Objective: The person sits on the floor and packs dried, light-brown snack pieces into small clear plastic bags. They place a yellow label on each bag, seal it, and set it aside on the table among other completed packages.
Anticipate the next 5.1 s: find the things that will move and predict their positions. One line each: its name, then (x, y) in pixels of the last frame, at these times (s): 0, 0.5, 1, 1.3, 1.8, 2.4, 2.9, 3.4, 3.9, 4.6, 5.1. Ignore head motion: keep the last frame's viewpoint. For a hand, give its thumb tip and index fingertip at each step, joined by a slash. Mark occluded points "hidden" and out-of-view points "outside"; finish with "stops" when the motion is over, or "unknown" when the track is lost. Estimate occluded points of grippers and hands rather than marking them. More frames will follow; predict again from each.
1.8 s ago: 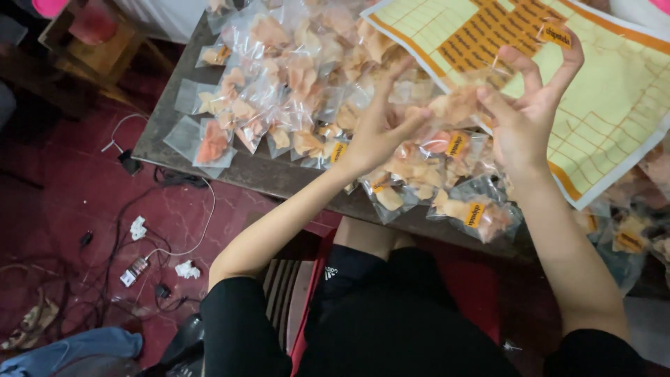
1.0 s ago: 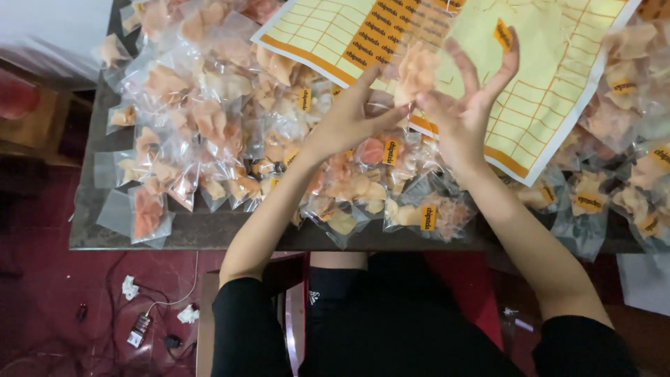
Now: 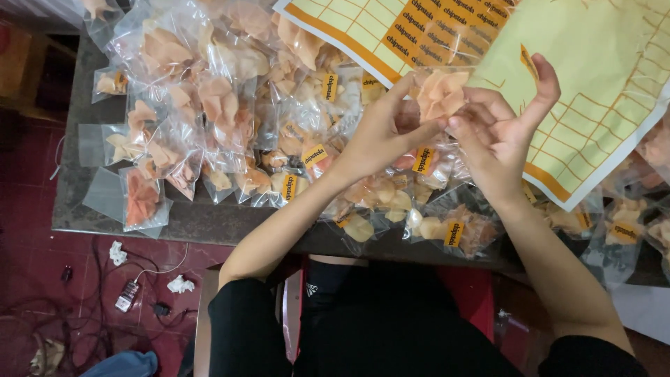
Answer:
small clear bag of snack chips: (441, 93) (435, 92) (434, 97) (424, 83) (422, 82) (419, 76) (416, 70) (424, 79) (431, 93) (452, 105) (456, 105)
yellow chipstela label sticker: (530, 63) (537, 62) (520, 63) (524, 57) (505, 55) (510, 71) (514, 73) (491, 106) (487, 119) (459, 128) (455, 124)
left hand: (447, 124)/(444, 102) (436, 131)/(427, 103) (436, 134)/(436, 81) (429, 118)/(420, 58) (426, 113)/(425, 67) (421, 110)/(415, 58) (422, 107)/(408, 61) (433, 110)/(382, 35) (447, 128)/(447, 77) (446, 136)/(460, 90) (454, 146)/(469, 97)
right hand: (451, 115)/(530, 64) (453, 110)/(542, 67) (451, 117)/(521, 62) (439, 132)/(532, 58) (446, 126)/(511, 59) (458, 126)/(511, 80) (461, 125)/(517, 82) (482, 120)/(490, 108) (479, 122)/(484, 114) (468, 125)/(470, 124) (464, 124)/(471, 127)

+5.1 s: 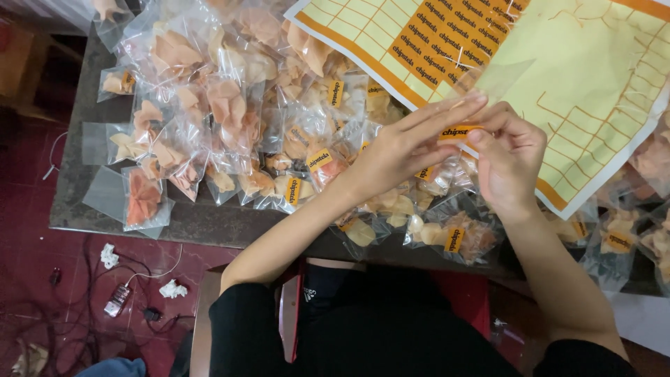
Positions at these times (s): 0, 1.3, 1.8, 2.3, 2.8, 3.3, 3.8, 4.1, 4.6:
small clear bag of snack chips: (461, 113) (462, 118) (463, 120) (460, 119) (450, 114) (440, 109) (431, 116) (442, 130) (448, 134)
yellow chipstela label sticker: (460, 132) (462, 136) (465, 134) (466, 131) (456, 126) (437, 120) (426, 126) (431, 140) (425, 139)
left hand: (458, 153)/(475, 105) (468, 162)/(478, 114) (450, 139)/(479, 113) (439, 133)/(476, 118) (431, 127)/(468, 108) (441, 123)/(452, 97) (451, 134)/(453, 106) (462, 147)/(466, 125) (457, 140)/(460, 125)
right hand: (468, 131)/(475, 135) (468, 134)/(475, 136) (466, 136)/(476, 135) (469, 133)/(473, 126) (470, 133)/(471, 121) (485, 124)/(500, 104) (464, 128)/(484, 97) (462, 140)/(474, 108) (441, 155)/(456, 122)

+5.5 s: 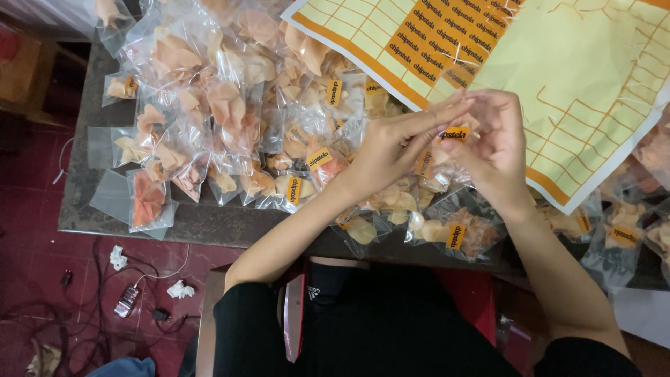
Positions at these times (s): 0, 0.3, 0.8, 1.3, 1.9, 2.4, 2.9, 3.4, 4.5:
left hand: (444, 130)/(467, 108) (441, 122)/(466, 102) (450, 138)/(466, 104) (440, 128)/(462, 101) (441, 148)/(464, 112) (448, 149)/(476, 110) (437, 128)/(462, 95) (441, 131)/(459, 95) (443, 132)/(460, 94)
right hand: (442, 136)/(469, 101) (454, 132)/(473, 97) (455, 132)/(468, 99) (463, 125)/(472, 93) (457, 133)/(478, 101) (450, 135)/(482, 107) (462, 120)/(470, 96) (447, 139)/(466, 100) (465, 128)/(462, 99)

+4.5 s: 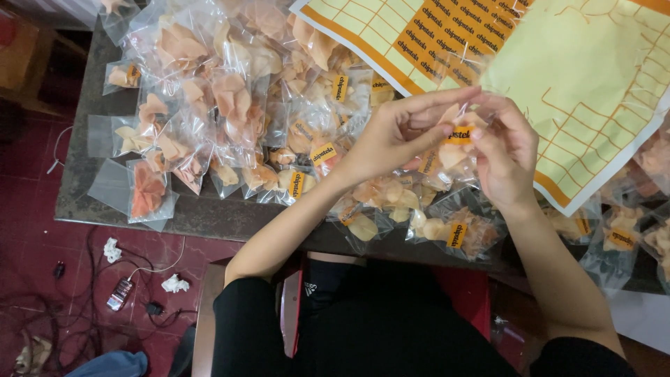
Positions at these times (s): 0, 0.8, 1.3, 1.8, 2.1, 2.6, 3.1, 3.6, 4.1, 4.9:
left hand: (453, 128)/(473, 89) (447, 145)/(475, 97) (440, 128)/(470, 99) (448, 146)/(471, 90) (446, 138)/(469, 94) (451, 145)/(473, 87) (442, 120)/(472, 92) (455, 136)/(473, 96) (456, 127)/(473, 99) (456, 144)/(481, 92)
right hand: (473, 125)/(471, 97) (467, 126)/(471, 86) (460, 137)/(475, 79) (469, 126)/(470, 85) (465, 132)/(471, 90) (466, 129)/(474, 83) (456, 139)/(473, 85) (462, 138)/(471, 93) (451, 134)/(463, 92) (470, 126)/(479, 94)

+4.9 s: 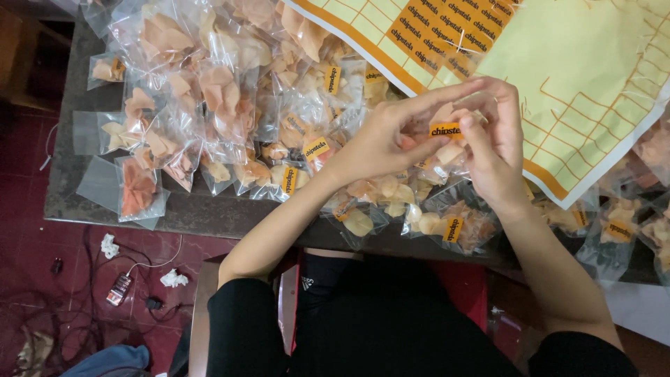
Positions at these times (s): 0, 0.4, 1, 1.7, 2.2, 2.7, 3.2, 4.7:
left hand: (449, 139)/(473, 86) (440, 121)/(471, 84) (448, 135)/(466, 80) (446, 120)/(463, 77) (445, 118)/(457, 80) (438, 140)/(466, 81) (431, 134)/(467, 85) (448, 142)/(467, 84)
right hand: (463, 121)/(473, 86) (454, 121)/(470, 81) (452, 129)/(464, 81) (451, 130)/(462, 81) (444, 133)/(457, 84) (458, 119)/(466, 87) (459, 135)/(468, 84) (447, 130)/(467, 90)

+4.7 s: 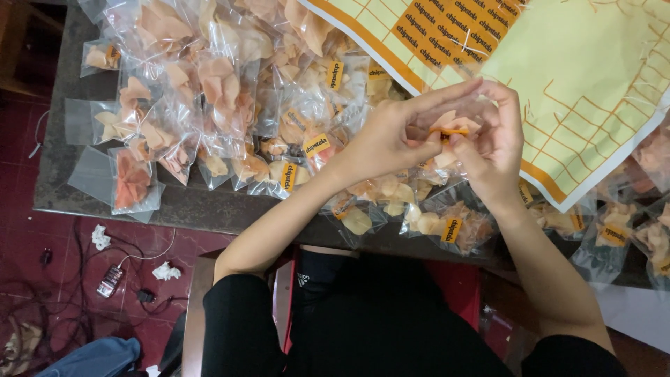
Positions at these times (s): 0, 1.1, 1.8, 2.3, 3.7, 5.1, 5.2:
left hand: (452, 143)/(475, 84) (456, 134)/(467, 73) (445, 131)/(466, 73) (447, 128)/(471, 81) (432, 130)/(471, 74) (441, 129)/(475, 77) (436, 127)/(475, 79)
right hand: (451, 130)/(473, 90) (455, 127)/(475, 83) (446, 128)/(464, 96) (451, 124)/(460, 102) (451, 134)/(460, 90) (447, 132)/(464, 97) (449, 132)/(464, 96)

